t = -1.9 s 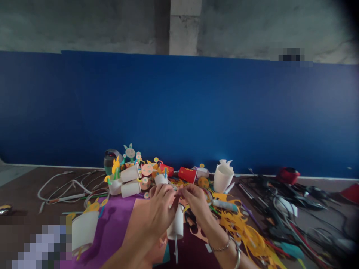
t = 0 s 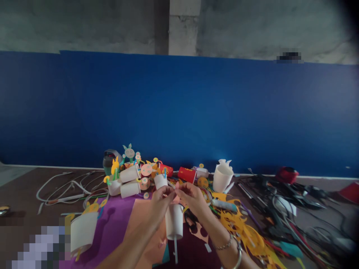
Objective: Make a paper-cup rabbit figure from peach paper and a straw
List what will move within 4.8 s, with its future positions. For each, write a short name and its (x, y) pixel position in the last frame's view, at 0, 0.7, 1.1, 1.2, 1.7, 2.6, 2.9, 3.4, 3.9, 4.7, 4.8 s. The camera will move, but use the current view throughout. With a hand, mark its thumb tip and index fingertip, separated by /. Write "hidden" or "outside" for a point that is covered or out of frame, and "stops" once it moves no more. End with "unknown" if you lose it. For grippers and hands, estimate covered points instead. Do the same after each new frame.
white paper cup with straw and peach head: (174, 222) (174, 222) (174, 222) (174, 222) (174, 222) (174, 222) (174, 222) (174, 222) (174, 222) (179, 220) (182, 218)
peach paper rabbit ear: (177, 188) (178, 188) (174, 189) (174, 189) (174, 189) (175, 190) (175, 190) (172, 188) (176, 191) (185, 186) (189, 184)
left hand: (177, 191)/(177, 195) (177, 190)/(178, 196) (173, 184)/(171, 194) (172, 185)/(171, 194) (174, 188)/(174, 196) (175, 190)/(176, 196) (175, 190)/(176, 197) (173, 186)/(174, 193) (178, 192)/(177, 198) (186, 227)/(182, 205) (188, 227)/(184, 204)
right hand: (176, 188)/(178, 192) (178, 191)/(179, 199) (179, 188)/(179, 191) (177, 190)/(177, 195) (177, 190)/(178, 200) (176, 192)/(177, 200) (178, 193)/(178, 201) (186, 192)/(187, 198) (180, 189)/(177, 192) (187, 184)/(187, 188) (189, 182)/(188, 186)

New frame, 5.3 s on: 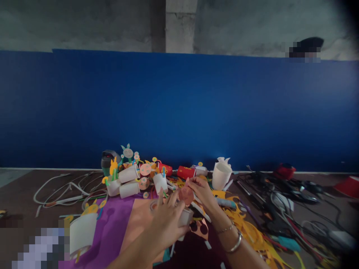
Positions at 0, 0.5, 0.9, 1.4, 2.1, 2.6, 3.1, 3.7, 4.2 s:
white paper cup with straw and peach head: (185, 217) (185, 217) (185, 217) (186, 216) (156, 199) (151, 200) (150, 201) (163, 213) (165, 214)
white tape roll: hidden hidden hidden hidden (201, 195) (201, 195) (201, 195) (189, 189) (177, 183)
black-handled scissors: hidden hidden hidden hidden hidden (198, 209) (198, 209) (194, 198) (181, 202)
left hand: (192, 228)/(187, 208) (191, 228)/(188, 209) (193, 226)/(187, 205) (187, 226)/(188, 204) (161, 197)/(158, 188) (158, 193)/(152, 187) (157, 194)/(151, 187) (172, 206)/(166, 198) (170, 196)/(180, 179)
right hand: (187, 180)/(187, 184) (186, 181)/(187, 184) (184, 186)/(187, 181) (185, 186)/(185, 182) (177, 205)/(171, 207) (175, 206)/(172, 204) (167, 220)/(163, 220) (199, 199)/(198, 197) (179, 193)/(175, 185)

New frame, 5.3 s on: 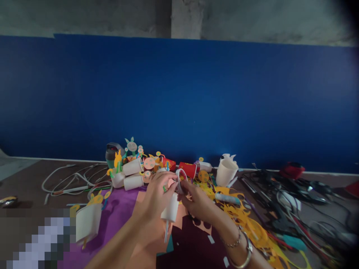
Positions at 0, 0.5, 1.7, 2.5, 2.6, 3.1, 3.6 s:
white paper cup with straw and peach head: (170, 208) (170, 208) (170, 208) (170, 208) (172, 209) (159, 202) (149, 204)
white tape roll: (181, 179) (180, 182) (192, 178) (196, 184) (196, 184) (206, 198) (206, 198)
black-handled scissors: (187, 198) (192, 208) stops
left hand: (174, 182)/(178, 178) (176, 183)/(177, 185) (176, 180)/(176, 182) (177, 183)/(175, 167) (179, 192)/(181, 177) (158, 191)/(166, 185) (148, 190)/(151, 186)
right hand: (184, 196)/(179, 195) (181, 185)/(179, 192) (189, 183)/(188, 191) (190, 180)/(189, 185) (189, 180)/(190, 184) (185, 204)/(179, 196) (172, 228)/(165, 219)

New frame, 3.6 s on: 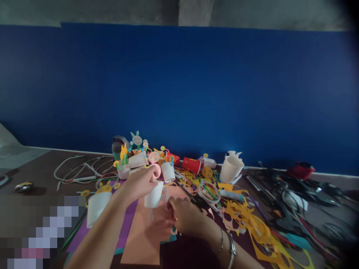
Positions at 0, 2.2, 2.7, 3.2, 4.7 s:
white paper cup with straw and peach head: (154, 195) (153, 197) (155, 198) (161, 205) (166, 207)
peach paper rabbit ear: hidden hidden hidden (181, 191) (181, 176)
small peach paper offcut: (172, 221) hidden (175, 235) (181, 232) (181, 232)
left hand: (153, 182)/(156, 179) (149, 184)/(155, 183) (151, 184)/(156, 184) (170, 190)/(173, 186) (182, 175)/(182, 179)
right hand: (175, 219)/(169, 210) (176, 222)/(167, 211) (179, 223)/(168, 213) (185, 188)/(184, 182) (182, 179)/(183, 183)

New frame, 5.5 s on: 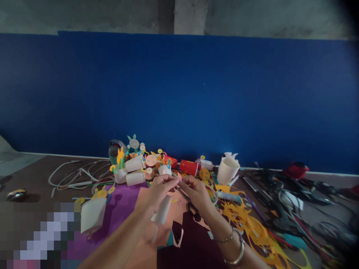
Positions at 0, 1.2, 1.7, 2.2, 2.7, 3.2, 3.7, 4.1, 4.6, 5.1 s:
right hand: (180, 181)/(180, 188) (180, 181)/(179, 189) (180, 182)/(179, 190) (180, 182)/(179, 189) (180, 182)/(180, 189) (181, 182)/(179, 189) (181, 183)/(179, 190) (181, 182)/(178, 189) (183, 183)/(180, 189) (189, 193)/(187, 194)

